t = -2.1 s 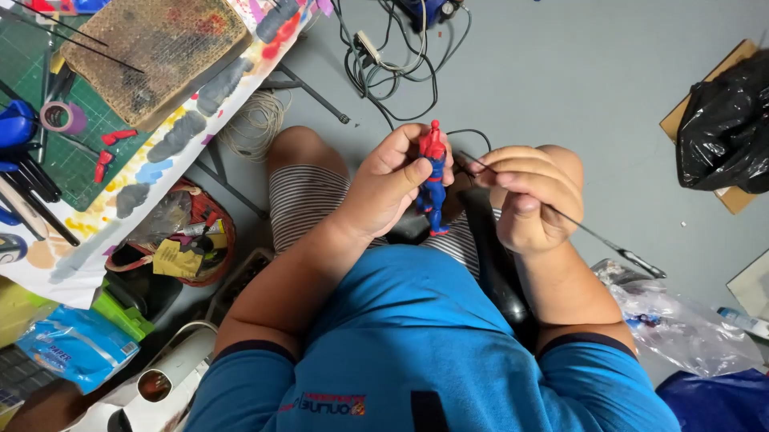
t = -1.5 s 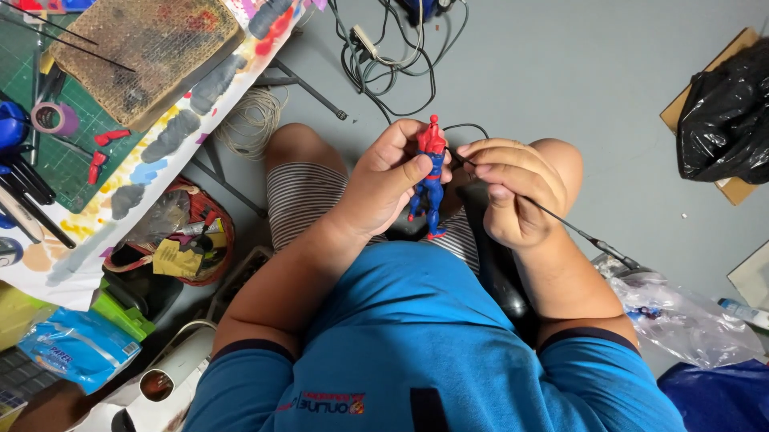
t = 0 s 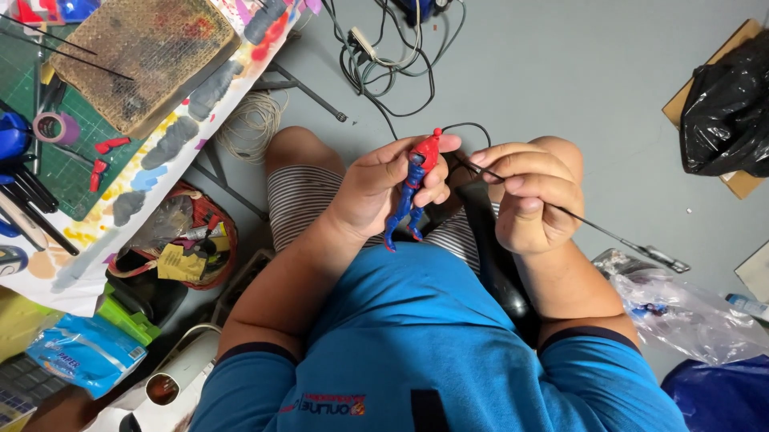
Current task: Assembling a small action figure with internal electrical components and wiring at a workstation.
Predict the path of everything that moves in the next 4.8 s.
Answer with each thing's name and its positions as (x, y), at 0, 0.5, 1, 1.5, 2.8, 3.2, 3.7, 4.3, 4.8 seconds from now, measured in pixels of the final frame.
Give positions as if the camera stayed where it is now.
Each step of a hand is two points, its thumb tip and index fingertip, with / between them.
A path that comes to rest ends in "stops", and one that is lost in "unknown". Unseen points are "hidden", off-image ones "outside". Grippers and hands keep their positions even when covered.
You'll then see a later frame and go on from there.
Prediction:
red and blue Spider-Man action figure: (413, 184) (424, 190) (431, 179) (432, 179) (420, 176) (422, 179) (422, 194) (430, 204) (437, 194)
thin black rod with alligator clip: (572, 215) (528, 228) (544, 202) (525, 230) (519, 167) (468, 199) (500, 163) (496, 154) (507, 144)
left hand: (410, 158)/(453, 141) (424, 162)/(454, 149) (424, 159)/(445, 135) (435, 169)/(434, 141) (412, 152)/(448, 130) (415, 152)/(440, 130) (427, 169)/(456, 165) (438, 176)/(452, 174) (439, 169)/(463, 157)
right hand: (537, 205)/(508, 189) (506, 222)/(472, 205) (499, 184)/(475, 176) (473, 202)/(458, 184) (516, 172)/(495, 160) (450, 192)/(437, 181) (450, 172)/(465, 155) (449, 158)/(464, 149) (502, 123)/(473, 129)

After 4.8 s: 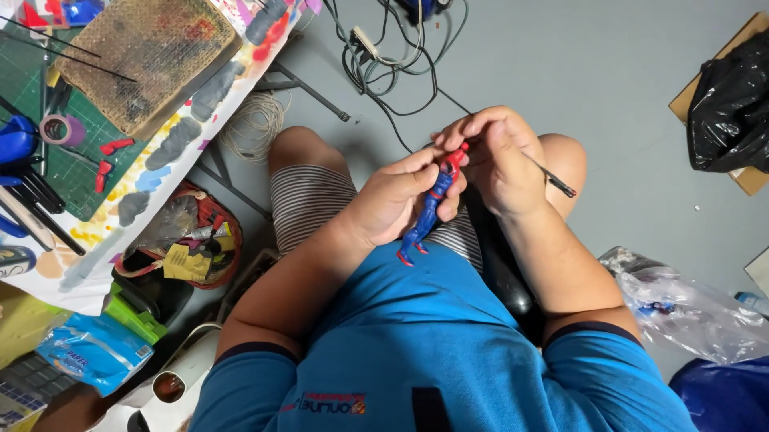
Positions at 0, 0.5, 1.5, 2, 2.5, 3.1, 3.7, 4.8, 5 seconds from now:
red and blue Spider-Man action figure: (437, 193) (434, 185) (435, 180) (433, 180) (432, 178) (433, 182) (436, 174) (437, 172) (430, 166)
thin black rod with alligator clip: (507, 142) (573, 162) (570, 192) (547, 216) (560, 181) (561, 183) (545, 157) (506, 115) (594, 137)
left hand: (439, 168)/(463, 155) (432, 166)/(446, 143) (434, 174)/(441, 145) (437, 169)/(442, 142) (435, 168)/(441, 143) (438, 169)/(445, 146) (434, 170)/(443, 143) (438, 172)/(444, 139) (423, 152)/(434, 128)
right hand: (501, 121)/(472, 127) (556, 154)/(505, 149) (516, 181)/(492, 179) (474, 185)/(467, 180) (501, 168)/(479, 171) (499, 173)/(478, 174) (493, 155)/(490, 149) (465, 164)/(468, 140) (568, 144)/(522, 153)

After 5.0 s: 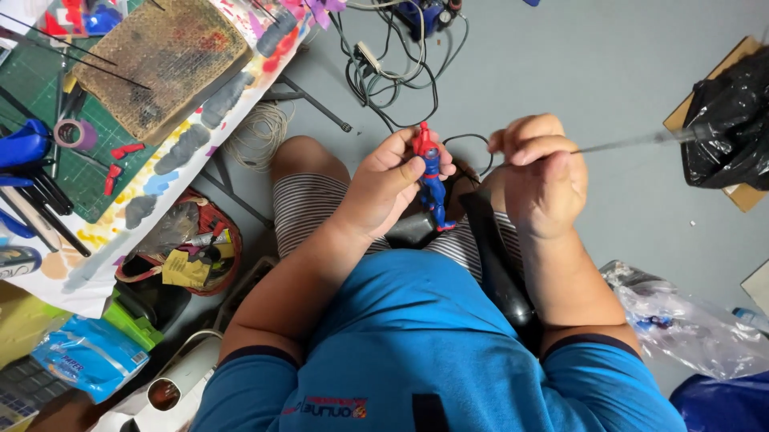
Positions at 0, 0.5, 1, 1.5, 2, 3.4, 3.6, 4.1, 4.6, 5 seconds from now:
red and blue Spider-Man action figure: (431, 173) (434, 169) (432, 180) (429, 178) (429, 182) (420, 174) (417, 182) (432, 196) (440, 206) (448, 199)
thin black rod with alligator clip: (591, 148) (529, 207) (530, 143) (537, 163) (538, 164) (579, 195) (559, 153) (530, 164) (512, 196) (519, 204)
left hand: (425, 159)/(436, 136) (435, 164)/(434, 137) (433, 171)/(436, 147) (437, 171)/(431, 149) (438, 176)/(431, 150) (409, 163)/(429, 133) (413, 156)/(454, 139) (432, 171)/(478, 174) (447, 189)/(472, 195) (458, 190)/(482, 181)
right hand: (566, 154)/(521, 161) (479, 183)/(460, 174) (505, 142)/(481, 153) (507, 155)/(478, 162) (513, 158)/(478, 162) (549, 186)/(509, 175) (516, 152)/(502, 145) (493, 161)/(486, 148) (466, 198)/(465, 184) (473, 194)/(469, 179)

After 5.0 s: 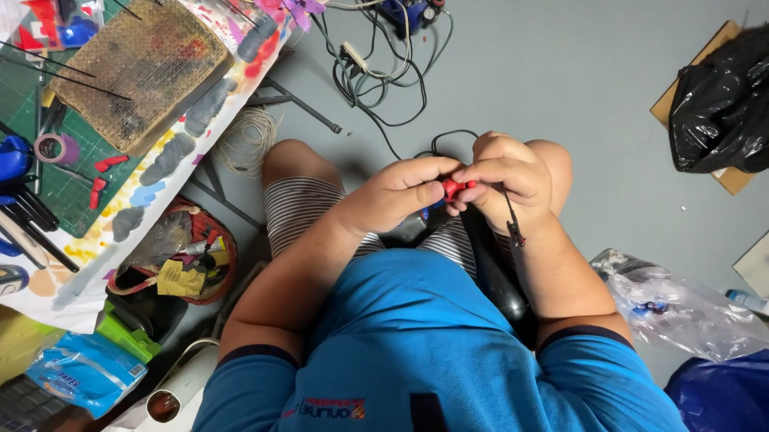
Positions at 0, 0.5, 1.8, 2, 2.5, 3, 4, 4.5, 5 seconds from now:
red and blue Spider-Man action figure: (437, 197) (436, 195) (445, 187) (444, 190) (444, 193) (447, 198) (385, 171) (406, 185) (410, 182)
thin black rod with alligator clip: (507, 199) (496, 196) (491, 153) (494, 151) (484, 150) (481, 136) (498, 101) (480, 134) (546, 125)
left hand: (446, 187)/(470, 178) (442, 171)/(464, 173) (451, 179)/(469, 160) (456, 189)/(470, 157) (460, 199)/(462, 157) (453, 178)/(468, 162) (378, 151)/(413, 131) (396, 166)/(430, 152) (397, 158)/(425, 142)
right hand: (461, 192)/(457, 177) (457, 181)/(453, 172) (465, 161)/(458, 151) (469, 161)/(459, 153) (465, 154)/(451, 152) (464, 141)/(450, 147) (489, 112)/(465, 101) (448, 159)/(449, 133) (535, 131)/(494, 134)

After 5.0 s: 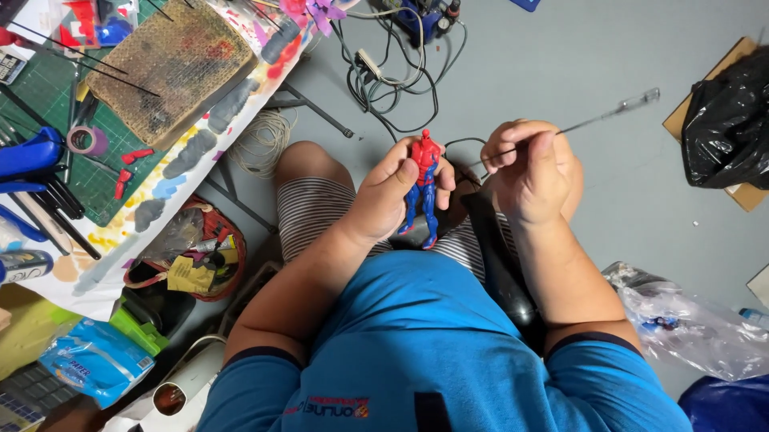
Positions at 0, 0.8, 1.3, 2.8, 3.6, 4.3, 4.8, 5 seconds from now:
thin black rod with alligator clip: (560, 132) (536, 171) (535, 181) (539, 196) (526, 141) (534, 149) (538, 151) (540, 158)
left hand: (413, 159)/(440, 145) (413, 158)/(448, 150) (414, 158)/(452, 148) (439, 176)/(440, 165) (438, 175)/(443, 153) (437, 171)/(436, 148) (436, 173)/(433, 146) (433, 168)/(429, 141)
right hand: (549, 137)/(508, 139) (500, 166)/(485, 166) (494, 171)/(478, 171) (486, 177)/(475, 173) (505, 143)/(487, 148) (500, 147)/(486, 148) (501, 149)/(487, 150) (497, 154)/(484, 154)

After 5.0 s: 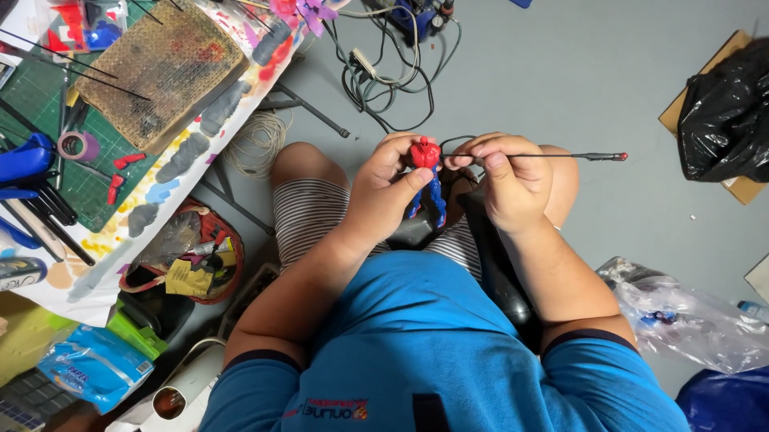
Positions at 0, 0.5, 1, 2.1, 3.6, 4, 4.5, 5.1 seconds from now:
red and blue Spider-Man action figure: (427, 176) (424, 175) (417, 173) (424, 182) (450, 174) (457, 172) (442, 166) (428, 171)
thin black rod with alligator clip: (533, 156) (530, 162) (529, 187) (533, 161) (482, 130) (486, 129) (485, 131) (469, 127)
left hand: (427, 167)/(423, 141) (430, 171)/(425, 136) (412, 154)/(425, 127) (428, 171)/(426, 145) (384, 149)/(403, 131) (395, 160)/(406, 137) (421, 167)/(422, 146) (425, 178)/(419, 159)
right hand: (491, 152)/(477, 153) (484, 157)/(471, 157) (487, 171)/(474, 168) (483, 153)/(467, 160) (465, 140)/(442, 132) (473, 133)/(447, 125) (463, 134)/(447, 121) (447, 128)/(436, 127)

